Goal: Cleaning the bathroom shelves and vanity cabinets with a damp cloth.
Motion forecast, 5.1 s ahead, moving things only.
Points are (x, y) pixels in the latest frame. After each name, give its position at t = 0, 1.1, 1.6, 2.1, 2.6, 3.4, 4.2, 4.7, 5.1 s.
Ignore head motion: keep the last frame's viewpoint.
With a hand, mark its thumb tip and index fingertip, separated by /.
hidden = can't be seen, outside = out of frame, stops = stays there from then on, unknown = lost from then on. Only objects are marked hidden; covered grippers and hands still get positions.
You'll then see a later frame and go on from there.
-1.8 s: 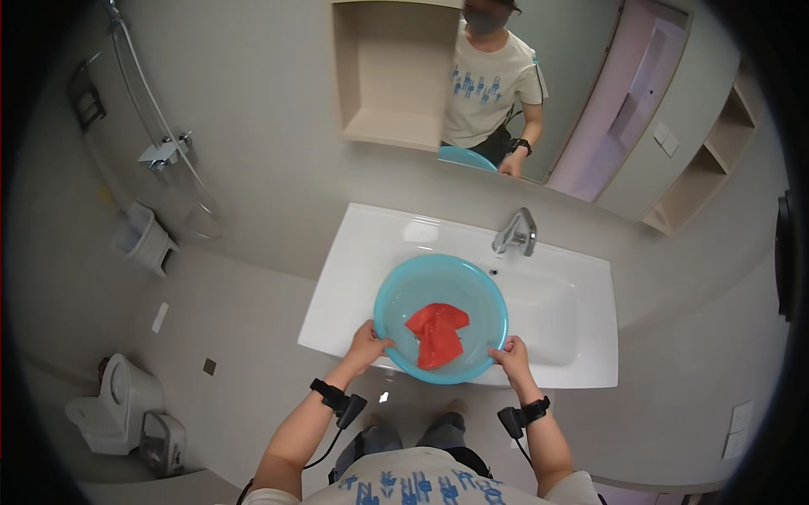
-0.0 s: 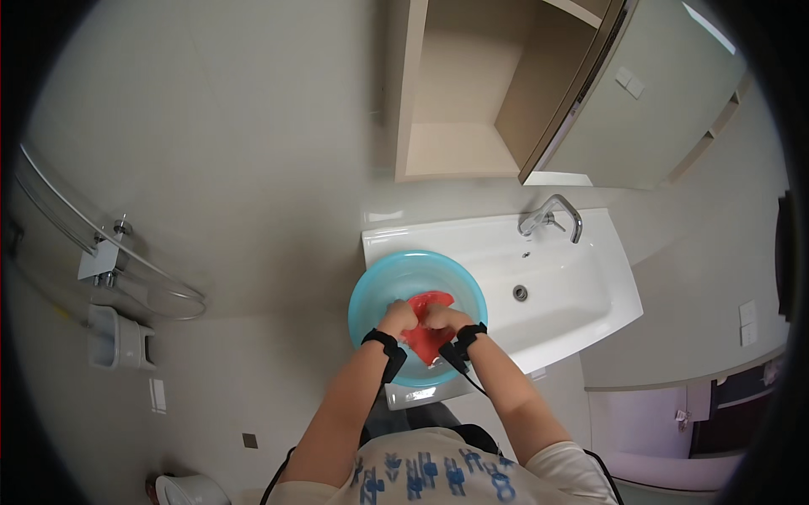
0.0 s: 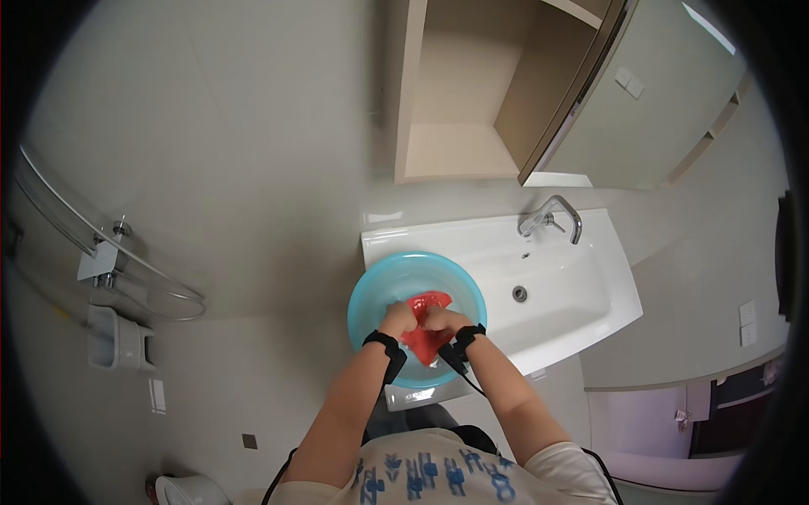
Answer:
red cleaning cloth: (427, 324) (412, 315) (414, 310) (406, 319) (408, 311) (421, 319) (424, 325) (422, 308) (420, 298)
left hand: (414, 323)/(402, 311) (390, 321)/(389, 316) (395, 305)/(390, 301) (394, 308)/(391, 308) (403, 313)/(407, 312) (436, 327)/(428, 323) (418, 327)/(414, 323) (424, 322)/(409, 304) (405, 299)/(402, 294)
right hand: (421, 327)/(422, 318) (428, 318)/(427, 311) (423, 305)/(420, 288) (403, 319)/(406, 309) (410, 285)/(412, 288) (410, 282)/(418, 304) (418, 291)/(417, 306) (428, 282)/(426, 292) (429, 301)/(423, 289)

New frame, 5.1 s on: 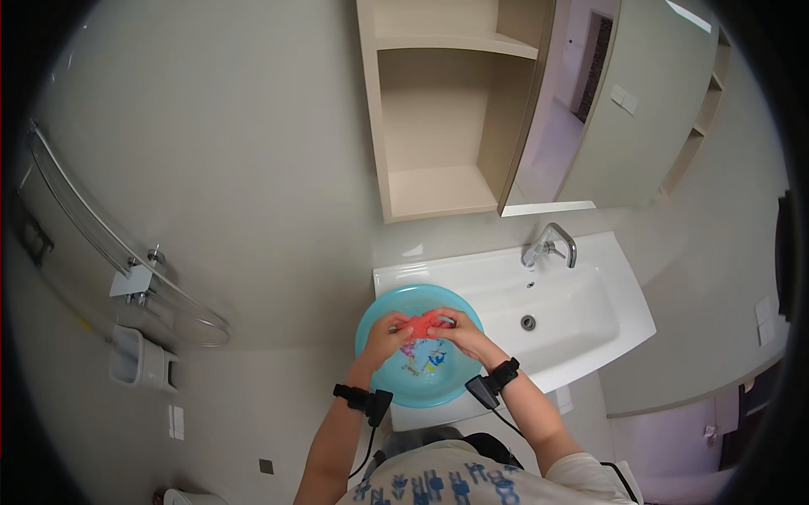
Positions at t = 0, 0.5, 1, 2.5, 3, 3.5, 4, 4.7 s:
red cleaning cloth: (423, 326) (433, 319) (432, 314) (432, 203) (474, 196) (478, 198) (400, 130) (405, 136)
left hand: (411, 327)/(408, 323) (425, 318)/(424, 310) (420, 314)/(419, 306) (383, 299)/(380, 291) (377, 303)/(374, 293) (357, 307)/(361, 302) (336, 319)/(339, 314) (335, 319)/(333, 312)
right hand: (431, 328)/(426, 317) (434, 321)/(439, 316) (437, 320)/(442, 317) (406, 196)/(408, 185) (445, 188)/(466, 174) (454, 186)/(466, 176) (420, 96)/(385, 99) (404, 117)/(405, 113)

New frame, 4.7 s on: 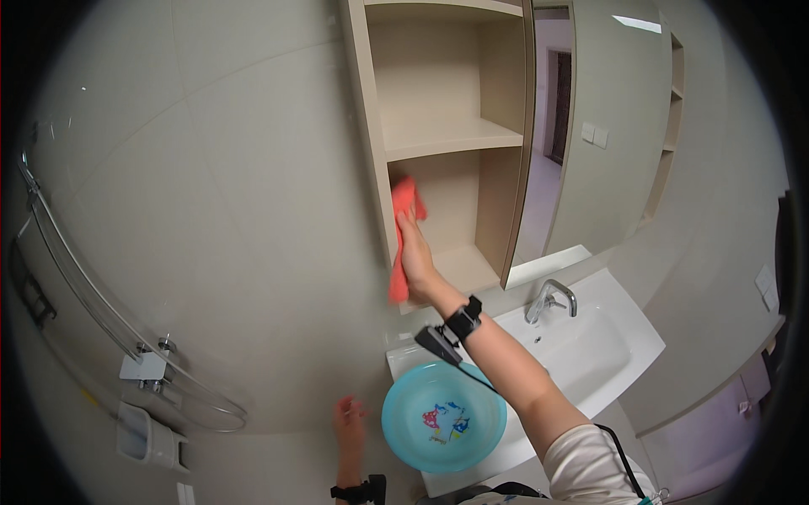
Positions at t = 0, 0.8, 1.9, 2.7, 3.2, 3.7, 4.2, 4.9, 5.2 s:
red cleaning cloth: (402, 227) (433, 185) (462, 185) (437, 258) (459, 267) (485, 173) (493, 233) (480, 282) (454, 258)
left hand: (354, 404)/(352, 398) (320, 424)/(320, 420) (337, 422)/(336, 420) (369, 408)/(365, 402) (375, 408)/(371, 400) (370, 414)/(365, 407) (367, 417)/(365, 410) (364, 413)/(361, 406) (380, 397)/(376, 388)
right hand: (400, 211)/(398, 203) (413, 166)/(430, 147) (436, 170)/(453, 154) (425, 275)/(402, 257) (451, 280)/(444, 268) (490, 191)/(486, 160) (496, 250)/(494, 230) (475, 282)/(476, 270) (481, 220)/(460, 221)

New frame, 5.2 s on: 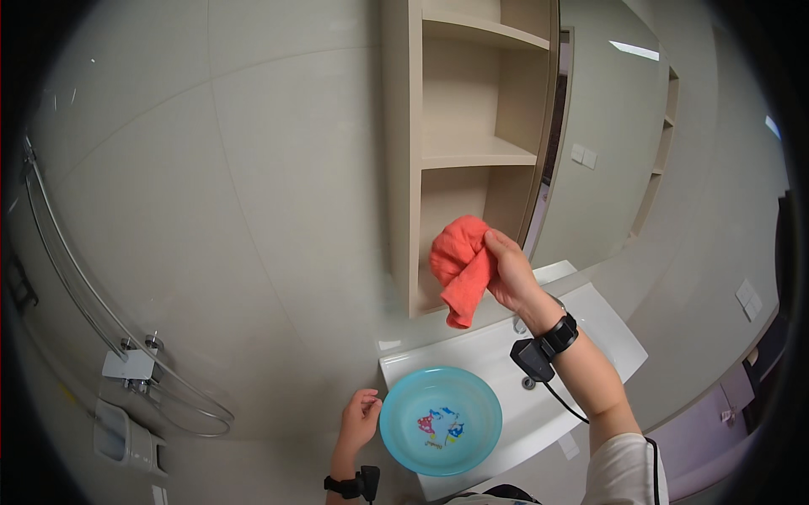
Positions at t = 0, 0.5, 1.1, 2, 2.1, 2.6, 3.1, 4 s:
red cleaning cloth: (463, 265) (469, 141) (492, 157) (423, 111) (417, 135) (467, 102) (437, 95) (493, 74)
left hand: (380, 402)/(375, 393) (372, 419)/(367, 410) (390, 419)/(384, 409) (361, 433)/(354, 423) (367, 429)/(359, 419) (373, 423)/(366, 412) (375, 423)/(369, 413) (378, 429)/(372, 421)
right hand: (490, 230)/(470, 230) (445, 149)/(435, 123) (471, 134)/(484, 160) (426, 55)/(403, 80) (420, 80)/(400, 106) (472, 61)/(501, 60) (400, 99)/(403, 59) (496, 92)/(492, 89)

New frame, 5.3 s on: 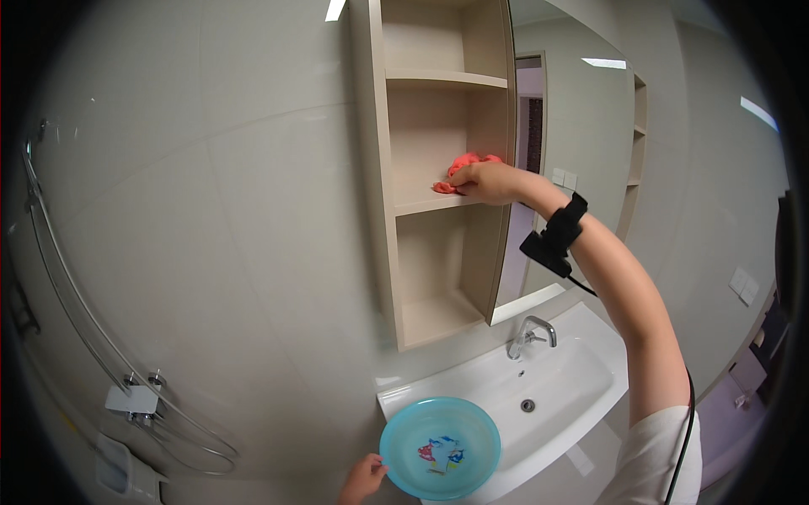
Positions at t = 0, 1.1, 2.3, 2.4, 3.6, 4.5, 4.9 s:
red cleaning cloth: (465, 172) (411, 110) (444, 56) (457, 55) (428, 50) (412, 42) outside
left hand: (388, 467)/(382, 460) (372, 466)/(366, 459) (388, 396)/(378, 377) (389, 386)/(378, 364) (403, 316)/(385, 270) (407, 313)/(388, 269) (404, 322)/(387, 278)
right hand: (458, 189)/(450, 191) (408, 90)/(409, 85) (452, 65)/(434, 63) (462, 65)/(443, 64) (396, 28)/(394, 6) outside/(382, 11) outside

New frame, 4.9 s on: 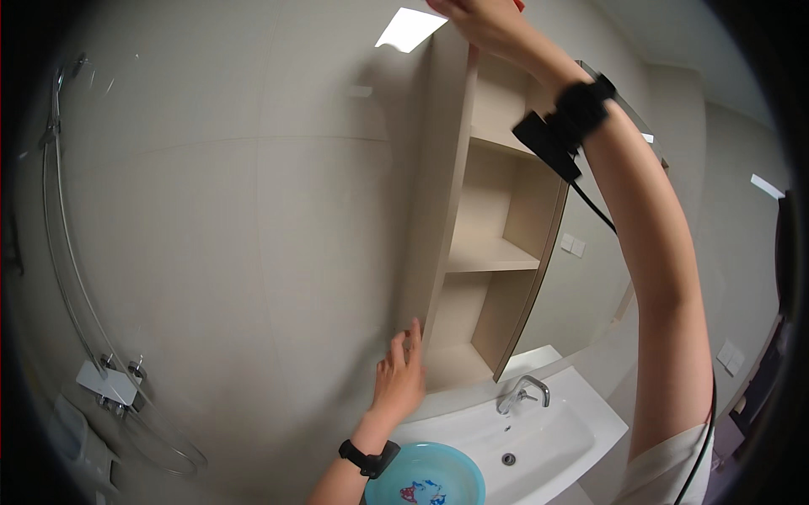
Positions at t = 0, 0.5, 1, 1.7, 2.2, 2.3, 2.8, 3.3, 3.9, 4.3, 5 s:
turquoise plastic basin: (425, 485) (425, 485) (425, 485) (425, 485) (425, 485) (425, 485) (426, 491) (421, 492) (411, 476) (401, 469) (412, 465)
red cleaning cloth: (513, 6) (448, 162) (410, 361) (470, 401) (365, 386) (375, 401) (512, 456) (482, 478) (474, 485) (453, 447) (411, 451)
left hand: (418, 369)/(413, 324) (393, 417)/(384, 375) (341, 466)/(322, 431) (354, 465)/(335, 433) (336, 495)/(313, 466) (343, 496)/(320, 470) outside/(355, 495) outside/(361, 504) (361, 501)/(352, 488) (352, 481)/(333, 466) (392, 456)/(387, 448)
right hand: outside (429, 213)/(434, 206) (407, 385)/(408, 372) (487, 384)/(472, 380) (397, 374)/(382, 368) (401, 381)/(386, 378) (518, 443)/(513, 442) (473, 487)/(484, 481) (460, 472)/(463, 473) (448, 439)/(448, 442) (437, 446)/(431, 439)

